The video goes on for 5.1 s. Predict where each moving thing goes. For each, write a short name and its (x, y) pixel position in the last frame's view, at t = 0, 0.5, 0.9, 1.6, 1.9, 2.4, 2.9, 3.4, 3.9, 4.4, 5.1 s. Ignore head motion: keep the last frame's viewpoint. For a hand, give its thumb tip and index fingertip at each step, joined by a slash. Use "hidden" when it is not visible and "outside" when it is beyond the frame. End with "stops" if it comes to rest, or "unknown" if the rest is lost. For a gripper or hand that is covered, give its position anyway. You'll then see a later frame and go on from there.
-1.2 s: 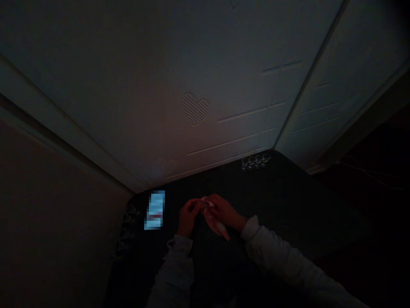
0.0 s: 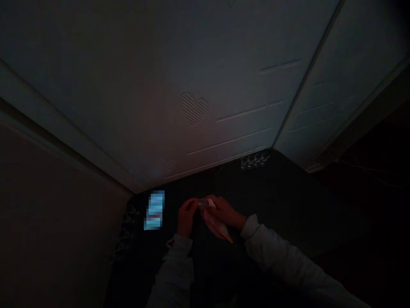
pink and white cloth: (215, 222) (216, 223) (217, 224) (217, 224) (215, 222) (214, 218) (210, 213) (207, 212) (208, 214) (207, 211) (207, 210)
right hand: (209, 208)/(204, 202) (208, 208)/(206, 207) (205, 211)/(208, 210) (205, 212)/(208, 215) (208, 208)/(205, 210) (211, 204)/(206, 199) (212, 198)/(209, 199) (209, 203)/(210, 199) (209, 202)/(207, 199) (211, 198)/(209, 196) (213, 197)/(209, 195)

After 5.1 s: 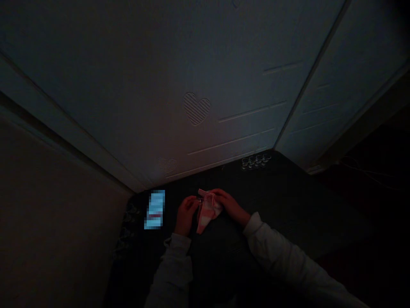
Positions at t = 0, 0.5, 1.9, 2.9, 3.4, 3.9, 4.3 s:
right hand: (214, 197)/(210, 195) (212, 199)/(208, 197) (214, 195)/(211, 196) (205, 211)/(203, 205) (207, 210)/(204, 205) (207, 208)/(204, 203) (208, 210)/(209, 208)

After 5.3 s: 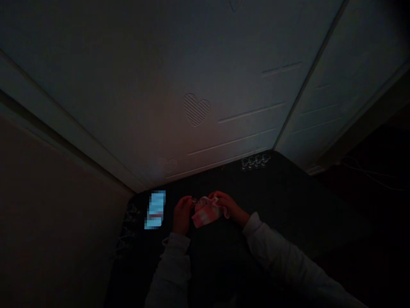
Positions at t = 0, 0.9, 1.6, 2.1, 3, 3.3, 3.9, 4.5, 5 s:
pink and white cloth: (208, 211) (209, 221) (209, 219) (208, 222) (208, 212) (208, 214) (209, 213) (211, 217) (211, 217)
small metal clip: (195, 202) (203, 204) (204, 204) (204, 205) (201, 201) (201, 203) stops
left hand: (191, 199)/(192, 197) (200, 206)/(199, 199) (203, 207)/(201, 200) (202, 206)/(200, 200) stops
right hand: (216, 203)/(213, 201) (208, 205)/(207, 209) (208, 205)/(205, 207) (205, 212)/(205, 208) (208, 204)/(210, 203) (210, 206)/(211, 205) (212, 206)/(210, 203) (211, 208)/(213, 208) (211, 206)/(209, 205)

